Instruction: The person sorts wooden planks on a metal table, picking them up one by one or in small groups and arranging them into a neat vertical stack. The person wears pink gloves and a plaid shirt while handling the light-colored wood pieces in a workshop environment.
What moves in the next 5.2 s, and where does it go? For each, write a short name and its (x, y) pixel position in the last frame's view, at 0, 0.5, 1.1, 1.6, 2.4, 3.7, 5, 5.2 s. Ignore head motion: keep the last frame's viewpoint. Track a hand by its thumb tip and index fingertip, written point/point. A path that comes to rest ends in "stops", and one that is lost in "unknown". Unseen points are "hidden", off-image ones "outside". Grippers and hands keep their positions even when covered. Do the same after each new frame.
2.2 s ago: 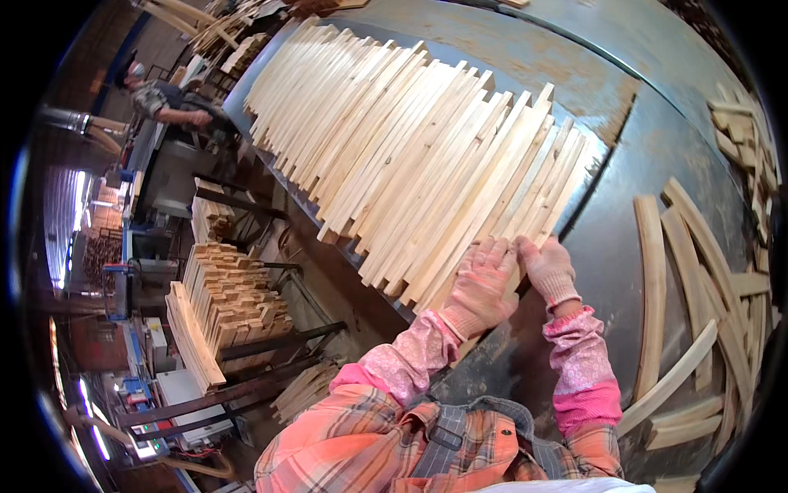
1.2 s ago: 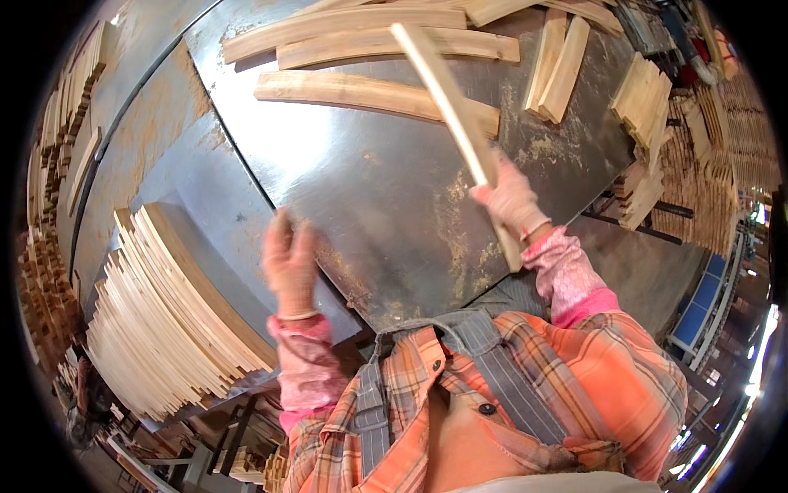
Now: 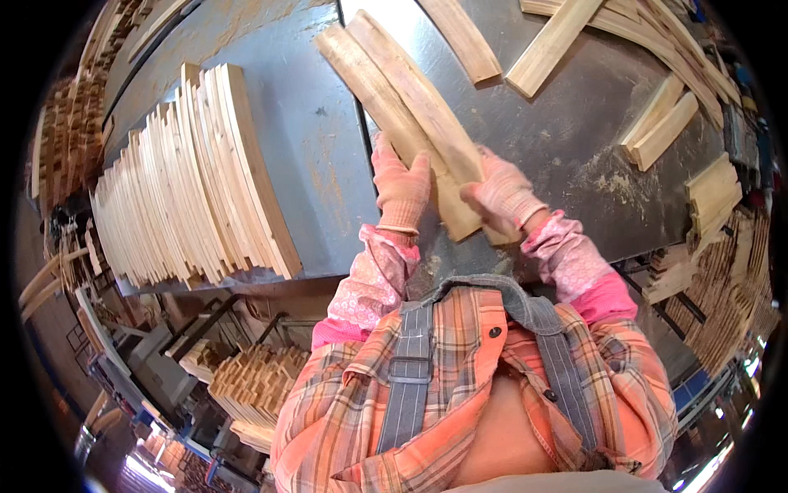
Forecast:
curved plank with dark bark edge: (394, 126) (325, 184) (239, 292) outside (516, 3) hidden hidden hidden
curved pale wooden plank: (433, 117) (385, 157) (259, 173) stops
curved pale wooden plank: (462, 37) (462, 37) (462, 37) (462, 37) outside (430, 103) (419, 101) (417, 103)
curved pale wooden plank: (554, 43) (554, 43) (554, 43) (554, 43) (466, 36) (451, 113) (443, 107) (439, 107)
curved pale wooden plank: hidden hidden hidden hidden (653, 40) (525, 92) (513, 100) (560, 96)
left hand: (420, 153)/(390, 138) (321, 197)/(334, 187) (273, 304)/(281, 282) (399, 73)/(369, 73) (432, 40)/(389, 33) (453, 131)/(393, 103) (435, 134)/(374, 112) (436, 133)/(375, 115)
right hand: (466, 193)/(477, 154) (413, 210)/(407, 198) (303, 258)/(311, 238) outside (516, 105)/(542, 69) (528, 91)/(525, 89) (518, 115)/(508, 117) (573, 99)/(536, 100)

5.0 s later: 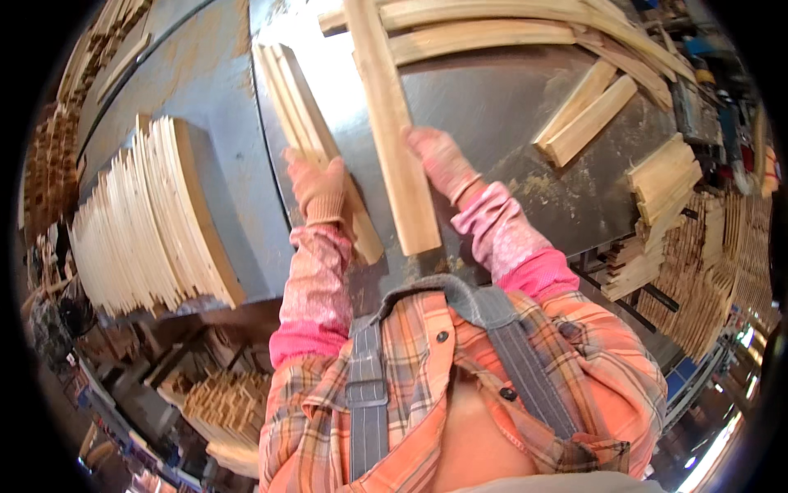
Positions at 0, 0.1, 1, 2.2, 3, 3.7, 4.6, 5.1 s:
curved pale wooden plank: (302, 142) (300, 144) (191, 201) hidden hidden hidden hidden hidden
curved pale wooden plank: (315, 145) (313, 145) (195, 201) hidden hidden hidden hidden hidden
curved pale wooden plank: (392, 123) (434, 108) (418, 70) (675, 222) hidden hidden hidden hidden
curved pale wooden plank: hidden hidden hidden (296, 42) outside (287, 43) (291, 57) (291, 58)
curved pale wooden plank: hidden hidden hidden (606, 20) outside outside outside hidden
left hand: (334, 166)/(281, 154) (335, 165)/(282, 156) (221, 228)/(195, 223) (320, 43)/(275, 58) (313, 38)/(285, 43) (297, 101)/(272, 96) (305, 119)/(274, 105) (305, 121)/(274, 105)
right hand: (401, 135)/(400, 138) (443, 108)/(403, 120) (514, 116)/(484, 109) (702, 191)/(690, 193) outside (527, 20)/(538, 29) outside outside

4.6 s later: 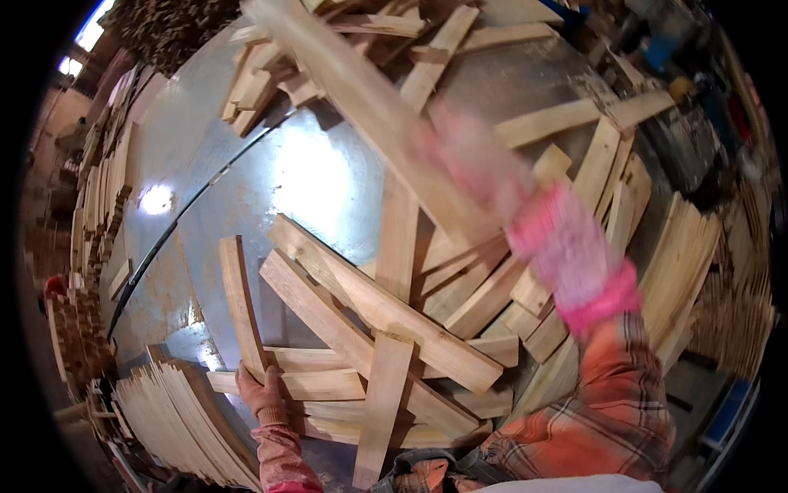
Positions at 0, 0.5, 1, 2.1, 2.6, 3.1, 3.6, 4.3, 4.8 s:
curved pale wooden plank: (243, 308) (244, 307) (247, 299) (242, 304) (271, 265) (244, 306) (269, 439) (281, 442) (280, 446)
wide tan wooden plank: (384, 407) (384, 407) (384, 407) (384, 407) (384, 407) (384, 407) (384, 407) (295, 457) (285, 483)
curved pale wooden plank: (388, 306) (388, 306) (388, 306) (388, 306) (388, 306) (404, 294) (398, 390) (365, 485) hidden
narrow pale wooden plank: (437, 59) (451, 56) (534, 82) (521, 116) hidden hidden hidden hidden hidden
curved pale wooden plank: (295, 385) (295, 385) (295, 385) (295, 385) (295, 385) (295, 385) (295, 385) (295, 385) (266, 412)
left hand: (273, 371)/(245, 359) (273, 374)/(245, 360) (274, 365)/(247, 352) (274, 370)/(245, 359) (304, 327)/(284, 319) (267, 342)/(248, 345) (282, 455)/(289, 443) (288, 446)/(289, 435) (298, 453)/(271, 439)
right hand: (411, 151)/(422, 146) (403, 96)/(457, 75) (561, 121)/(554, 108) (450, 86)/(479, 83) (460, 133)/(468, 123) (426, 317)/(433, 277) (414, 448)/(427, 431) (339, 457)/(350, 443) (343, 365)/(334, 339)

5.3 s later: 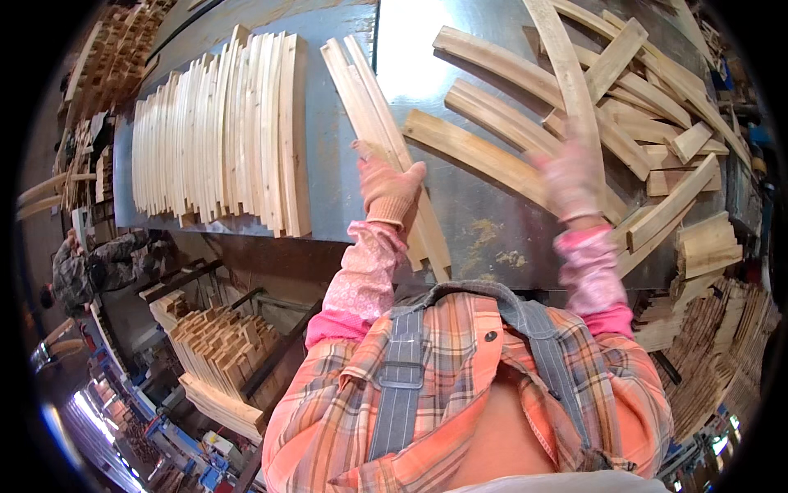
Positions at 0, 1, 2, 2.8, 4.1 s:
curved pale wooden plank: (369, 142) (305, 172) (308, 126) stops
wide tan wooden plank: (392, 148) (319, 179) hidden hidden hidden
curved pale wooden plank: (570, 86) (450, 154) (329, 132) stops
curved pale wooden plank: (396, 136) (343, 157) hidden hidden hidden
yellowish wooden plank: (486, 160) (486, 160) (495, 163) (426, 124) (463, 78)
curved tan wooden plank: (511, 126) (511, 126) (511, 126) (488, 112) (543, 56)
curved tan wooden plank: (536, 81) (536, 81) (536, 81) (587, 83) (487, 84)
left hand: (420, 168)/(350, 149) (290, 155)/(330, 126) (411, 176)/(407, 173) (430, 142)/(412, 134) (460, 112)/(407, 93)
right hand: (534, 155)/(559, 120) (470, 176)/(447, 172) (493, 200)/(511, 196) (520, 126)/(543, 91) (539, 54)/(544, 57)

